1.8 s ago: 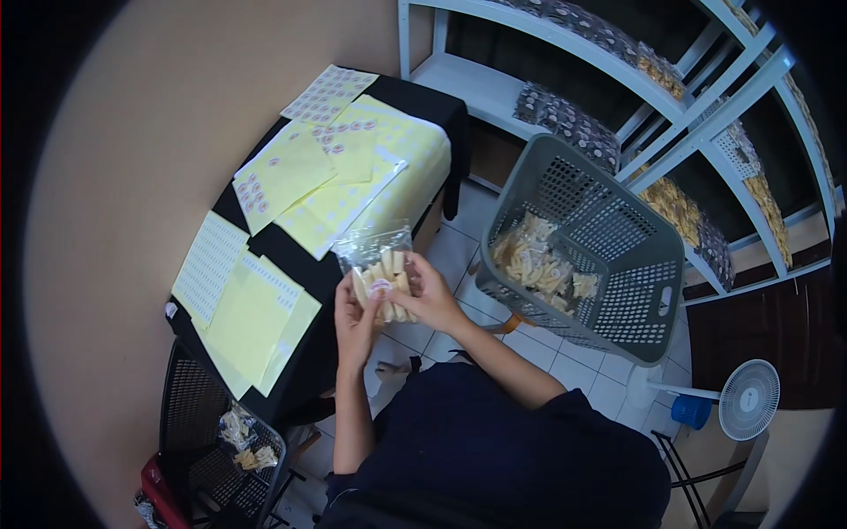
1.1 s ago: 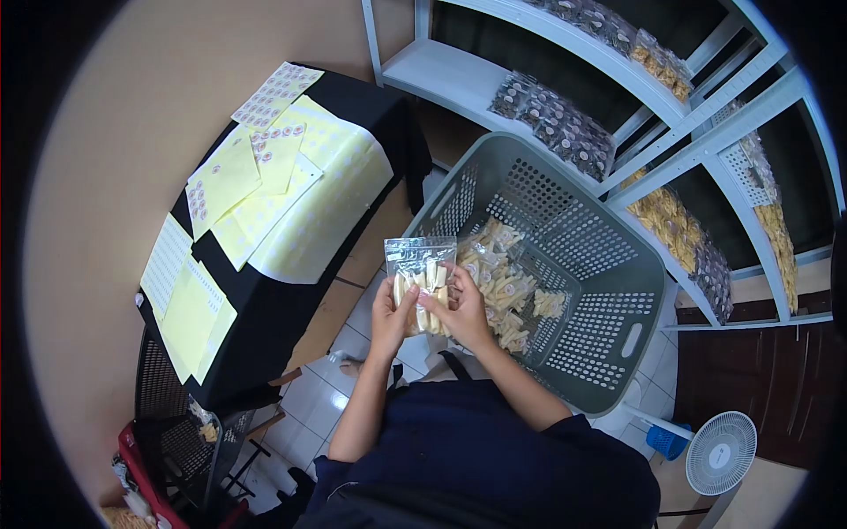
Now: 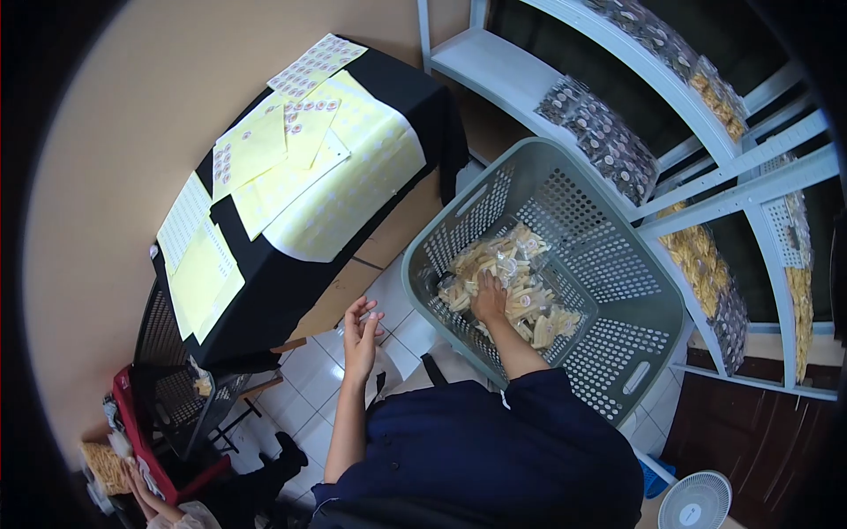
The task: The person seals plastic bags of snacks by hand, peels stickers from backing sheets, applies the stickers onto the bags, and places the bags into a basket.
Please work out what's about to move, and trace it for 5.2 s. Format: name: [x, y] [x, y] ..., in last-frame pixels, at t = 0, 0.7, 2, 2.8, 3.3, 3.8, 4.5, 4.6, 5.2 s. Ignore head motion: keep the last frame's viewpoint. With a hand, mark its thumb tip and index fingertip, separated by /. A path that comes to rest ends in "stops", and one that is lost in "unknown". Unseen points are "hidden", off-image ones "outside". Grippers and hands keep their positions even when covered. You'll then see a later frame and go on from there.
clear bag of pale snack sticks: [482, 280] [232, 309] [102, 359] [101, 303] [115, 215] [134, 172] [149, 161] stops
left hand: [373, 315]/[364, 298] [358, 281]/[384, 261] [150, 361]/[148, 362] [148, 311]/[149, 303] [177, 228]/[192, 214] [200, 191]/[211, 178] [204, 188]/[223, 173] stops
right hand: [472, 298]/[482, 272] [429, 319]/[415, 288] [146, 259]/[148, 257] [193, 231]/[191, 224] [236, 144]/[235, 134] [241, 140]/[244, 135] [245, 132]/[249, 131] [246, 131]/[250, 131] [249, 123]/[252, 123]

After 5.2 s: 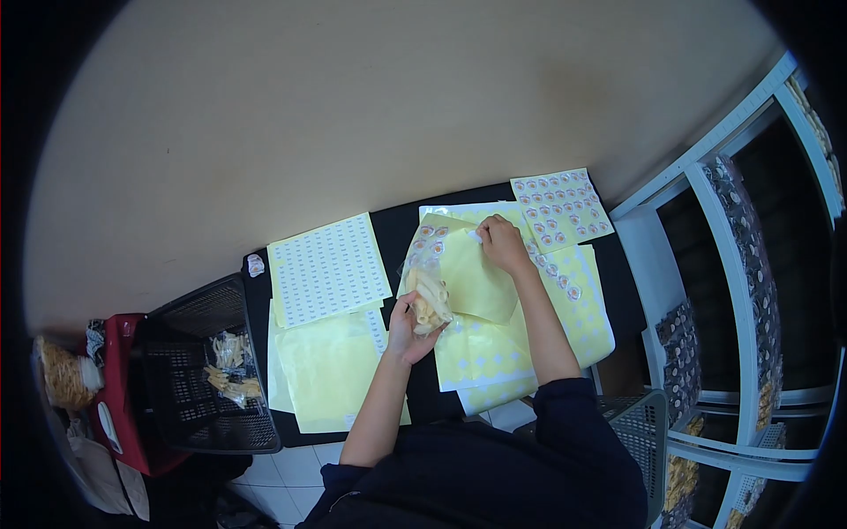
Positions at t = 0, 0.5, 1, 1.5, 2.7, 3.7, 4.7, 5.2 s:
clear bag of pale snack sticks: [427, 296] [426, 296] [435, 296] [438, 309] [304, 368] [310, 383] [500, 462] [599, 480]
yellow backing sheet with round stickers: [462, 267] [466, 269] [472, 253] stops
round pink logo sticker: [476, 234] [479, 232] [509, 210] [463, 315] [308, 384] [316, 393] [493, 468] [594, 487]
left hand: [413, 294]/[433, 279] [413, 292]/[434, 279] [425, 293]/[444, 283] [424, 308]/[430, 287] [293, 369]/[306, 341] [317, 397]/[311, 352] [486, 459]/[500, 429] [560, 499]/[570, 463]
right hand: [484, 230]/[484, 231] [483, 224]/[485, 226] [497, 207]/[498, 214] [474, 321]/[477, 320] [325, 396]/[320, 390] [315, 397]/[316, 386] [496, 484]/[513, 469] [593, 488]/[611, 481]

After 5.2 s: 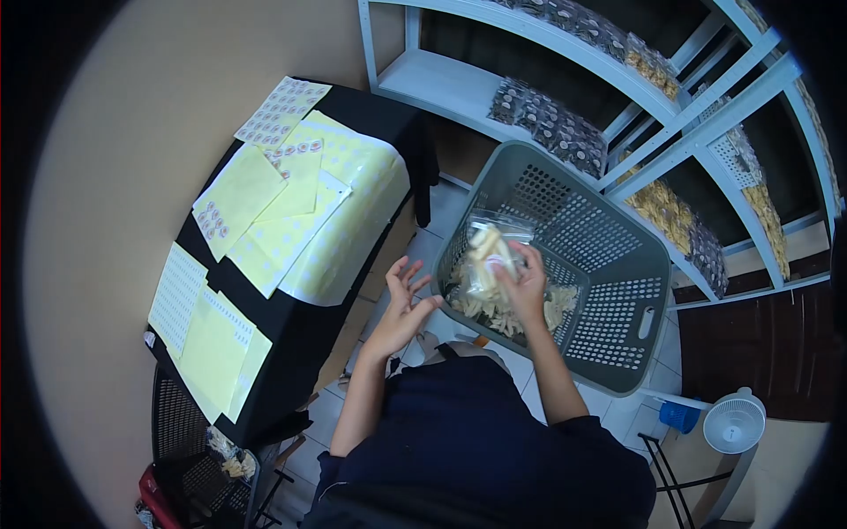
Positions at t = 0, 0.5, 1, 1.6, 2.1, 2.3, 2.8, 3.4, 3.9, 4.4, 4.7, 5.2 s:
clear bag of pale snack sticks: [492, 254] [537, 291] hidden hidden hidden hidden hidden hidden hidden hidden hidden hidden
clear bag of yellow snack sticks: [242, 444] [242, 444] [242, 444] [242, 444] [242, 444] [242, 444] [232, 424] [168, 498] outside outside [134, 503] [113, 454]
left hand: [437, 300]/[410, 257] [365, 303]/[349, 284] [242, 448]/[237, 437] outside outside outside [231, 511]/[224, 513] [210, 510]/[204, 513] outside/[182, 523] [165, 501]/[164, 494] [154, 454]/[153, 446] [149, 406]/[132, 412]
right hand: [496, 267]/[509, 244] [534, 285]/[543, 278] [296, 285]/[300, 284] [207, 479]/[203, 477] [248, 434]/[247, 418] [255, 428]/[255, 410] [257, 422]/[253, 397] [197, 482]/[181, 468] [193, 525]/[169, 503] [157, 492]/[155, 490] [146, 438]/[145, 435] [145, 398]/[139, 393]

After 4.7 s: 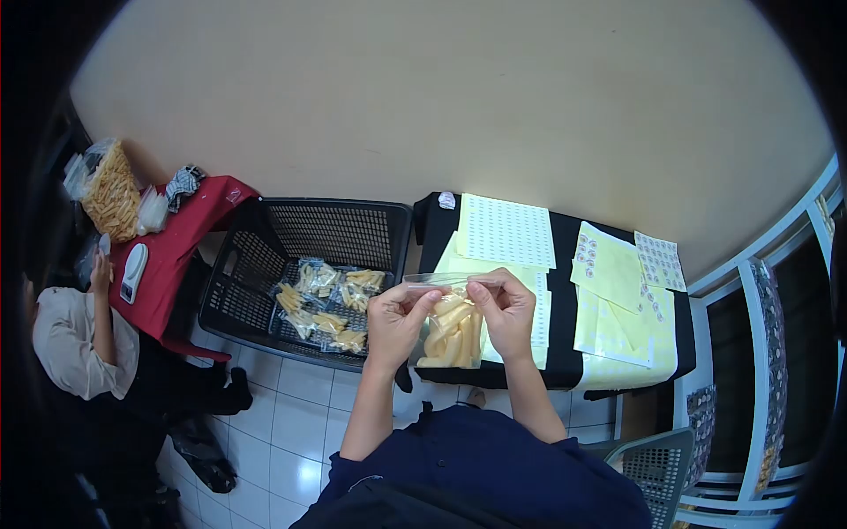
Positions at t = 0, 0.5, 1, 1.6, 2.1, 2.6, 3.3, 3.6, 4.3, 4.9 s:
clear bag of yellow snack sticks: [450, 321] [557, 320] [558, 292] [517, 283] [487, 277] [481, 264] [481, 255] [483, 250] [474, 247] [488, 246]
left hand: [434, 292]/[441, 286] [524, 296]/[500, 264] [536, 282]/[508, 244] [500, 270]/[475, 239] [478, 262]/[452, 231] [473, 258]/[433, 213] [475, 251]/[425, 206] [477, 248]/[425, 203] [439, 242]/[391, 205] [454, 245]/[411, 203]
right hand: [471, 287]/[470, 283] [542, 295]/[542, 285] [539, 281]/[540, 276] [507, 269]/[511, 266] [486, 263]/[490, 260] [491, 256]/[494, 252] [494, 248]/[493, 246] [502, 242]/[499, 241] [504, 237]/[500, 237] [516, 243]/[532, 227]

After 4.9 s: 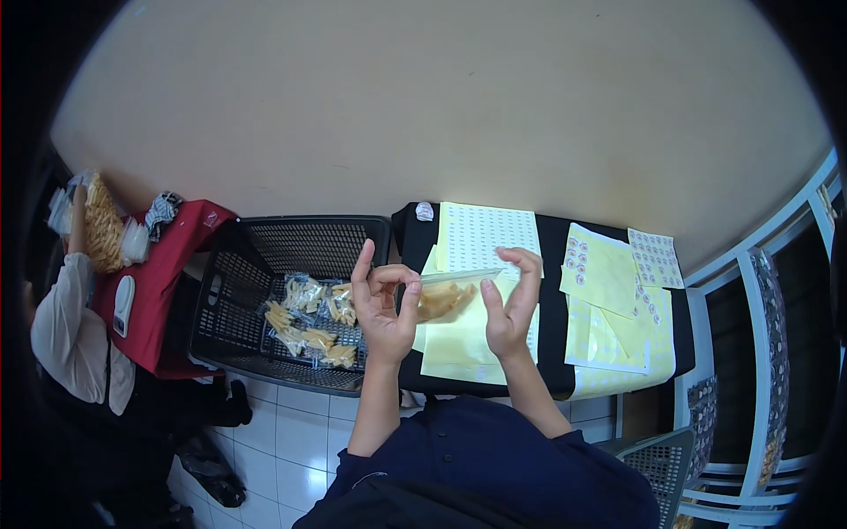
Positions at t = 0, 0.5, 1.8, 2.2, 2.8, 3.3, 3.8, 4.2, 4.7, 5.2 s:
clear bag of yellow snack sticks: [447, 295] [463, 293] [480, 316] [478, 323] [494, 340] [492, 359] [458, 310] [471, 317] stops
left hand: [416, 284]/[366, 242] [449, 281]/[406, 234] [477, 310]/[455, 264] [472, 317]/[454, 275] [494, 333]/[482, 286] [492, 360]/[486, 300] [447, 297]/[476, 299] [460, 303]/[483, 304] stops
right hand: [485, 279]/[504, 258] [473, 282]/[475, 282] [491, 309]/[491, 305] [491, 315]/[491, 313] [506, 334]/[509, 333] [502, 358]/[513, 358] [550, 327]/[556, 318] [512, 354]/[534, 336] [518, 353]/[532, 336] [519, 350]/[524, 344]

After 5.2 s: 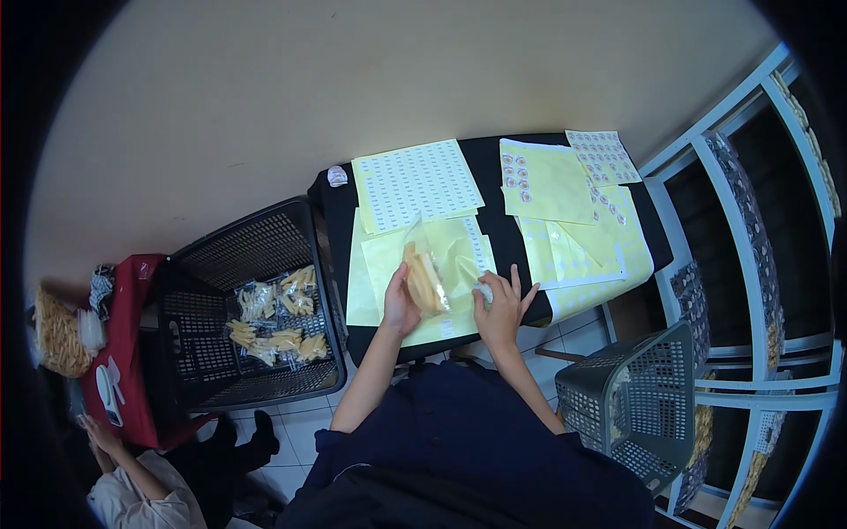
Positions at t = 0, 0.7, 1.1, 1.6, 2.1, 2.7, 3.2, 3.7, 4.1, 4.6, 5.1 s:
clear bag of yellow snack sticks: [423, 272] [449, 272] [446, 270] [450, 266] [467, 263] [493, 261] [531, 257] [532, 244] [532, 248] [523, 234] [526, 214]
small white label sticker: [478, 287] [454, 255] [430, 255] [432, 259] [450, 260] hidden hidden hidden hidden hidden [505, 178]
round pink logo sticker: hidden hidden hidden hidden hidden hidden hidden [512, 178] [508, 173] [544, 145] [563, 234]
left hand: [401, 263]/[425, 256] [448, 274]/[439, 249] [446, 276]/[435, 248] [454, 279]/[442, 246] [468, 285]/[458, 249] [493, 263]/[477, 235] [568, 235]/[529, 200] [560, 225]/[518, 188] [557, 228]/[518, 189] [548, 201]/[512, 190] [525, 199]/[514, 187]
right hand: [480, 292]/[482, 285] [463, 259]/[466, 254] [437, 258]/[441, 251] [436, 261]/[444, 258] [457, 257]/[481, 242] [523, 229]/[535, 221] [526, 184]/[519, 176] [520, 181]/[515, 180] [510, 173]/[508, 172] [550, 143]/[549, 143] [574, 236]/[568, 229]

